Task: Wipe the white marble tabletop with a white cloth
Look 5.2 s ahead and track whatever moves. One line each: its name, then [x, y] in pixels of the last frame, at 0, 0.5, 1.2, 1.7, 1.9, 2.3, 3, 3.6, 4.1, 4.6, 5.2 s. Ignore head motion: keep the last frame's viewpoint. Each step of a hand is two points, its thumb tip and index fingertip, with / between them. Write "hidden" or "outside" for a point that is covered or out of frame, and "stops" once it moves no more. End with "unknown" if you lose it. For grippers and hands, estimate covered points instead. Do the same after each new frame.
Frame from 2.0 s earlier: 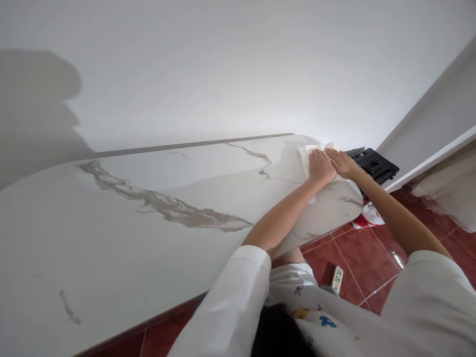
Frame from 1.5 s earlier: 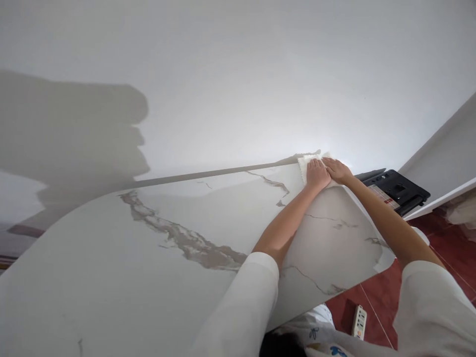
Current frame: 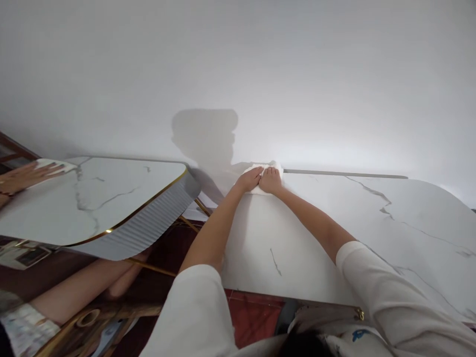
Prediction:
white cloth: [263, 178] [250, 196] [239, 251] [258, 225] [263, 206] [267, 185] [293, 179] [282, 208] [276, 248] [293, 228] [294, 186]
left hand: [260, 175]/[265, 170] [246, 194]/[253, 185] [235, 249]/[246, 227] [256, 218]/[263, 205] [261, 203]/[266, 192] [264, 182]/[268, 176] [292, 177]/[295, 170] [282, 205]/[285, 194] [274, 246]/[281, 223] [292, 225]/[296, 209] [293, 184]/[294, 176]
right hand: [262, 177]/[268, 168] [247, 195]/[256, 184] [238, 253]/[246, 228] [259, 223]/[266, 204] [263, 206]/[269, 192] [267, 184]/[271, 175] [296, 179]/[297, 171] [285, 209]/[290, 194] [276, 253]/[280, 227] [295, 230]/[297, 211] [296, 186]/[297, 178]

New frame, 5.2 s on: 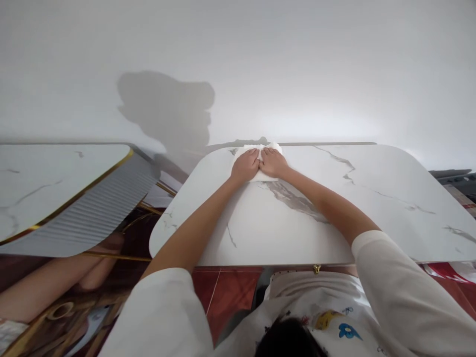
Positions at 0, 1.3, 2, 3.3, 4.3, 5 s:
white cloth: [260, 162] [282, 188] [306, 224] [306, 152] [321, 205] [335, 203]
left hand: [257, 159]/[259, 151] [281, 185]/[281, 172] [307, 222]/[304, 203] [304, 148]/[305, 144] [323, 206]/[321, 187] [340, 205]/[335, 187]
right hand: [260, 160]/[262, 152] [286, 188]/[285, 172] [312, 224]/[308, 201] [309, 150]/[307, 142] [327, 207]/[322, 188] [343, 207]/[338, 187]

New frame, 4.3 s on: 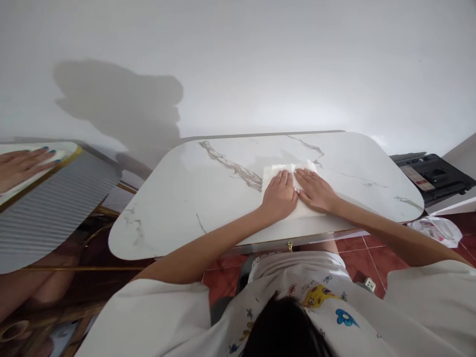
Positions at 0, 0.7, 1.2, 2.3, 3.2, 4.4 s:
white cloth: [292, 189] [306, 187] [294, 148] [311, 158] [337, 199] [314, 142]
left hand: [294, 190]/[292, 173] [310, 188]/[307, 173] [293, 145]/[294, 142] [314, 156]/[312, 147] [344, 201]/[336, 181] [320, 140]/[315, 133]
right hand: [298, 191]/[293, 174] [312, 189]/[308, 173] [297, 146]/[294, 138] [316, 154]/[312, 145] [345, 195]/[335, 180] [321, 137]/[315, 132]

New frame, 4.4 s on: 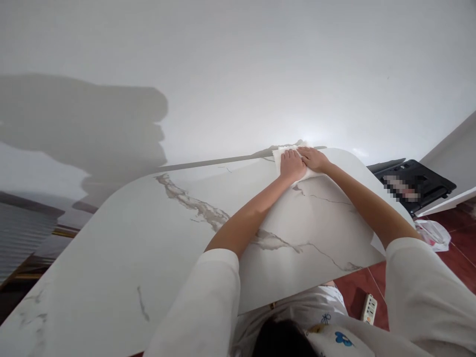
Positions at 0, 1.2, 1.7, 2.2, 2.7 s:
white cloth: [295, 162] [325, 199] [350, 226] [337, 192] [307, 162]
left hand: [301, 160]/[296, 152] [335, 201]/[324, 184] [365, 229]/[350, 205] [349, 193]/[337, 177] [315, 160]/[308, 152]
right hand: [302, 156]/[296, 150] [335, 195]/[324, 182] [362, 221]/[348, 203] [346, 186]/[335, 176] [314, 155]/[307, 150]

